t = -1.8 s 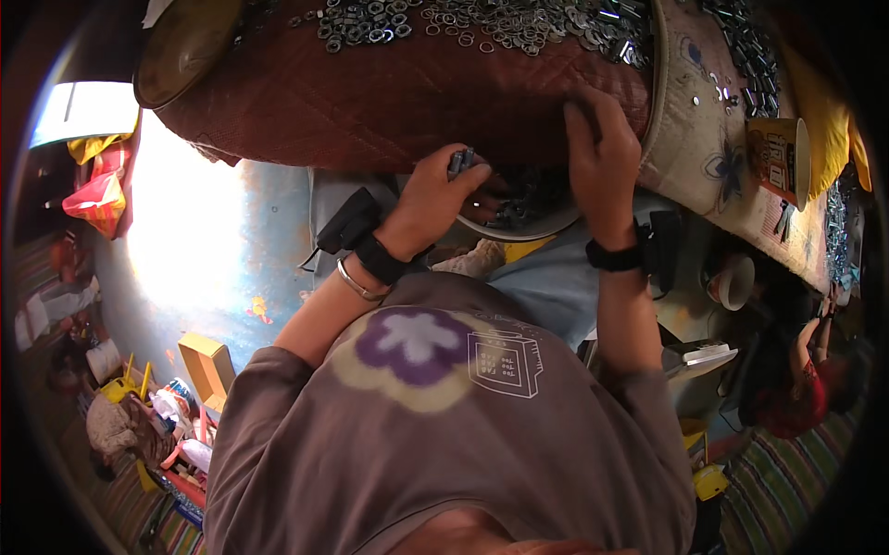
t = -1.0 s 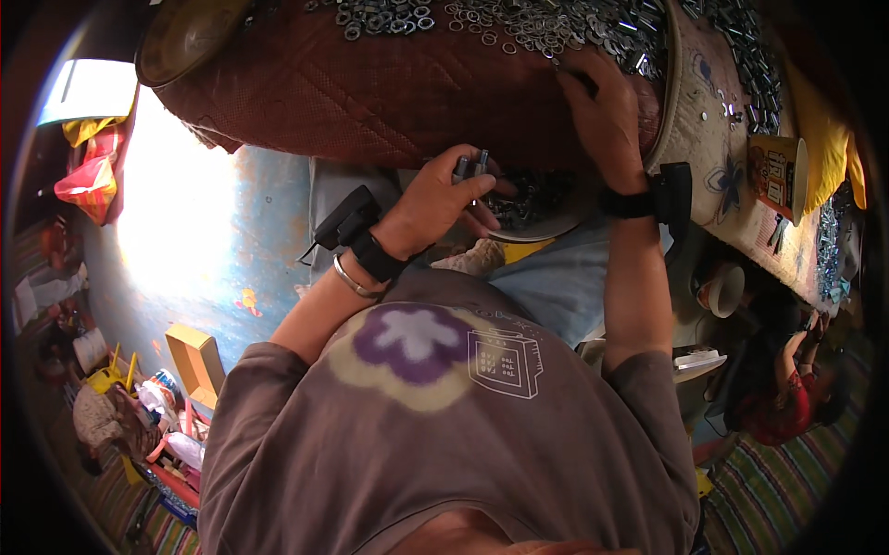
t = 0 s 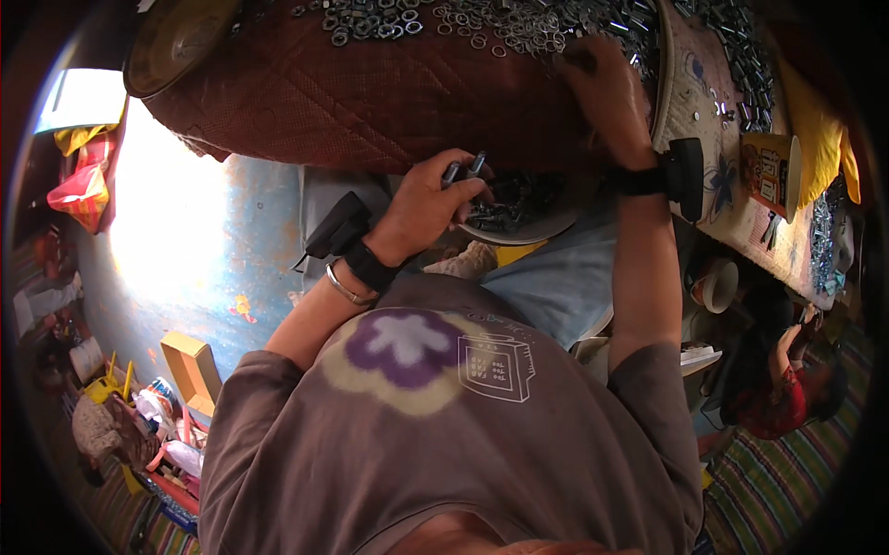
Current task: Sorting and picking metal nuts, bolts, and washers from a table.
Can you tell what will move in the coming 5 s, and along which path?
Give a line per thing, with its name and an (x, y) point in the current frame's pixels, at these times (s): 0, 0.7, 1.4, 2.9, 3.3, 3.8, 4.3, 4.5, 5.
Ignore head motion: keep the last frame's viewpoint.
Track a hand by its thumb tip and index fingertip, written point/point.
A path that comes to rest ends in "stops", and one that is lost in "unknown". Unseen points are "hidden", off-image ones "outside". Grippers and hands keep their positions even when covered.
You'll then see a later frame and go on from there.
steel expansion bolt: (476, 165) (481, 167) (486, 150) (454, 131) (423, 124) (441, 135) (456, 156) (470, 153) (476, 149)
steel expansion bolt: (450, 173) (452, 174) (451, 154) (418, 142) (389, 138) (408, 141) (429, 155) (435, 157) (441, 154)
small hex nut: hidden hidden hidden hidden hidden (444, 121) (457, 154) (484, 144) (486, 139)
left hand: (479, 183)/(487, 176) (482, 185)/(485, 178) (485, 169)/(484, 156) (456, 151)/(451, 141) (427, 142)/(422, 135) (440, 154)/(435, 146) (454, 172)/(447, 158) (463, 174)/(458, 161) (472, 166)/(469, 157)
right hand: (561, 59)/(574, 44) (562, 73)/(570, 59) (504, 146)/(500, 131) (465, 98)/(469, 91) (422, 34)/(433, 20) (448, 129)/(449, 116) (456, 143)/(468, 139) (481, 117)/(473, 98) (553, 169)/(548, 119)

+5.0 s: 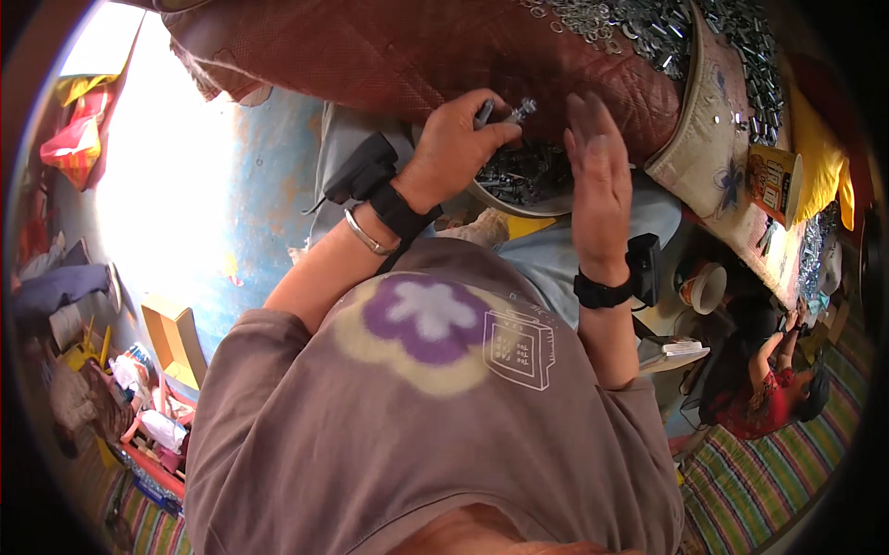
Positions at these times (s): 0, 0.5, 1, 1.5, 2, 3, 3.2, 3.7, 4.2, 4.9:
steel expansion bolt: (483, 114) (482, 130) (494, 136) (508, 132) (513, 127) (516, 121) (516, 117) (503, 97) (492, 92) (474, 80)
left hand: (514, 128)/(510, 121) (505, 134)/(503, 139) (502, 140)/(509, 147) (512, 141)/(513, 140) (517, 137)/(518, 137) (515, 137)/(518, 125) (512, 130)/(514, 124) (499, 114)/(501, 111) (493, 109)/(494, 102) (471, 100)/(470, 92)
right hand: (603, 137)/(593, 96) (640, 80)/(643, 70) (613, 59)/(617, 41) (606, 59)/(606, 45) (603, 51)/(609, 39) (532, 124)/(532, 115) (568, 37)/(574, 33) (529, 74)/(526, 63) (499, 75)/(501, 70) (494, 50)/(490, 40)

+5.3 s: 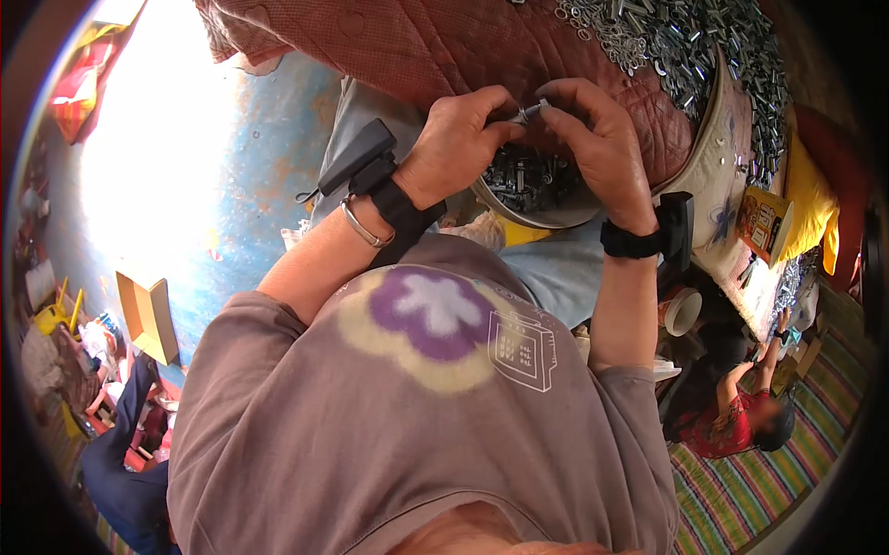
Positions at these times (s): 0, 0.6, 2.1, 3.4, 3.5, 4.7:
steel expansion bolt: (528, 112) (536, 133) hidden hidden hidden hidden
small hex nut: (545, 104) (554, 127) hidden hidden hidden hidden
steel sleeve with bolt: hidden hidden hidden (542, 38) (544, 38) (644, 17)
left hand: (516, 130)/(511, 121) (524, 148)/(526, 132) (566, 84)/(575, 62) (540, 25)/(543, 33) (541, 25)/(545, 33) (646, 12)/(648, 17)
right hand: (549, 116)/(543, 103) (557, 128)/(555, 129) (645, 106)/(651, 93) (588, 66)/(591, 58) (599, 71)/(603, 63) (685, 71)/(689, 77)

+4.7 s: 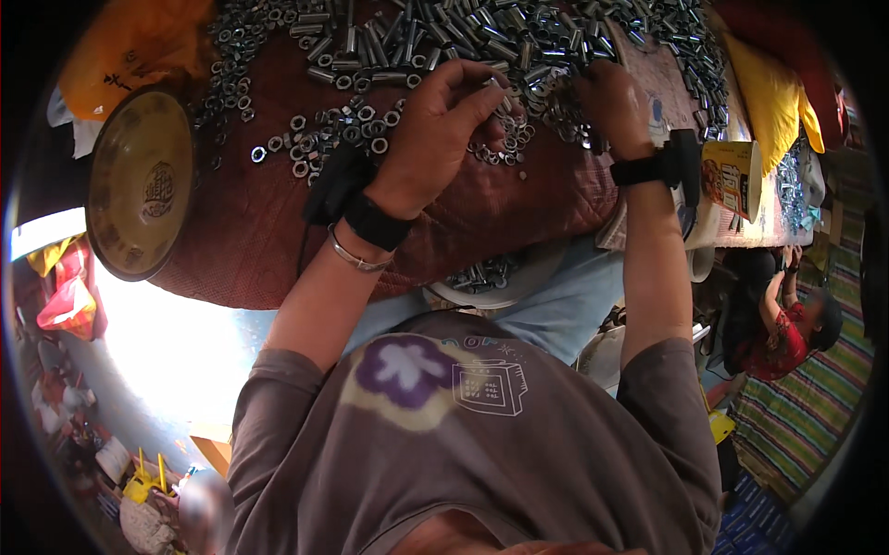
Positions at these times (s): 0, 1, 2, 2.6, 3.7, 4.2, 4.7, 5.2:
steel sleeve with bolt: (499, 94) (475, 74) (467, 74) (409, 58) hidden (409, 61) (438, 75) (444, 79)
steel sleeve with bolt: hidden hidden hidden hidden hidden (464, 90) (482, 70) (486, 76)
left hand: (497, 91)/(504, 86) (464, 70)/(471, 61) (469, 83)/(481, 75) (428, 64)/(442, 55) unknown
right hand: (582, 78)/(590, 78) (497, 108)/(498, 92) (511, 98)/(519, 90) (559, 68)/(564, 53) (532, 90)/(528, 75) (476, 108)/(487, 89) (488, 90)/(485, 77) (551, 53)/(548, 29)

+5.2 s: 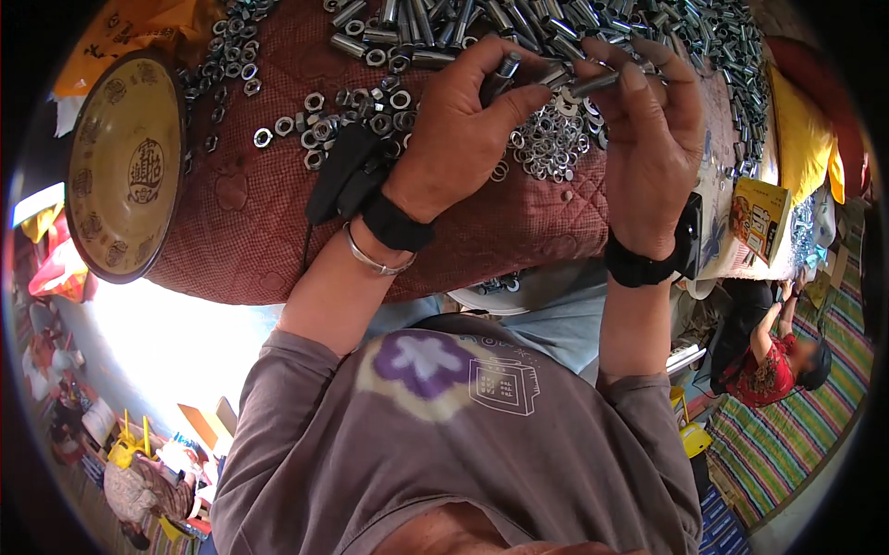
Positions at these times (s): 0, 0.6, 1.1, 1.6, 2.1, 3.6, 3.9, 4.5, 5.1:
steel sleeve with bolt: (503, 72) (489, 73) (492, 68) (469, 48) (445, 49) (441, 54) (449, 55) (483, 67) (468, 63)
steel sleeve with bolt: (553, 79) (540, 84) (523, 83) (504, 71) (462, 35) (455, 37) (463, 39) (504, 52) (485, 51)
steel sleeve with bolt: hidden hidden hidden hidden hidden hidden (511, 56) (533, 56) (525, 80)
left hand: (546, 93)/(545, 67) (544, 90)/(540, 74) (543, 98)/(536, 83) (506, 63)/(521, 67) (488, 50)/(503, 46) (481, 53)/(485, 53) (493, 54)/(497, 52) (532, 79)/(525, 62) (522, 70)/(524, 48)
right hand: (639, 74)/(638, 44) (579, 102)/(579, 85) (578, 114)/(558, 129) (596, 107)/(593, 111) (594, 79)/(612, 75) (541, 57)/(554, 58) (531, 59)/(536, 61) (565, 59)/(545, 43) (538, 128)/(544, 72)

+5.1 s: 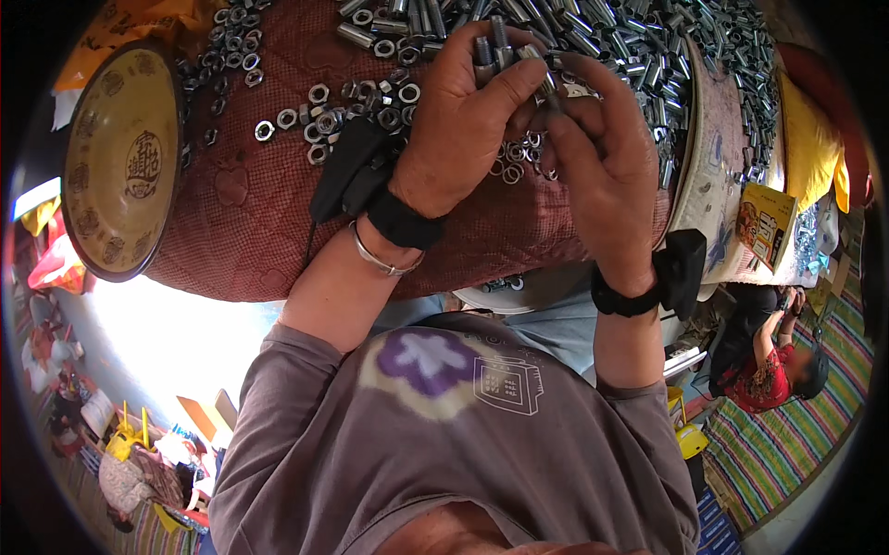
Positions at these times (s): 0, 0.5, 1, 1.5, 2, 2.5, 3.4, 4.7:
steel sleeve with bolt: (483, 58) (475, 60) (476, 61) (494, 69) (483, 68) (486, 69) (472, 65) (479, 77)
steel sleeve with bolt: (501, 46) (491, 50) (495, 52) (507, 59) (492, 53) (491, 53) (477, 50) (487, 59)
steel sleeve with bolt: (542, 78) (538, 57) (534, 70) (531, 73) (508, 52) (509, 52) (495, 46) (506, 53)
steel sleeve tube: hidden hidden hidden hidden (592, 72) (561, 94) (554, 74) (562, 95)
left hand: (541, 67)/(542, 45) (529, 66)/(531, 60) (522, 61)/(524, 53) (542, 85)/(553, 70) (546, 76)/(543, 76) (553, 83)/(550, 71) (534, 66)/(536, 54) (545, 80)/(545, 71)
right hand: (554, 128)/(561, 71) (552, 72)/(558, 33) (557, 83)/(544, 45) (594, 71)/(590, 45) (599, 87)/(610, 69) (584, 101)/(582, 86) (602, 85)/(601, 71) (596, 115)/(570, 112)

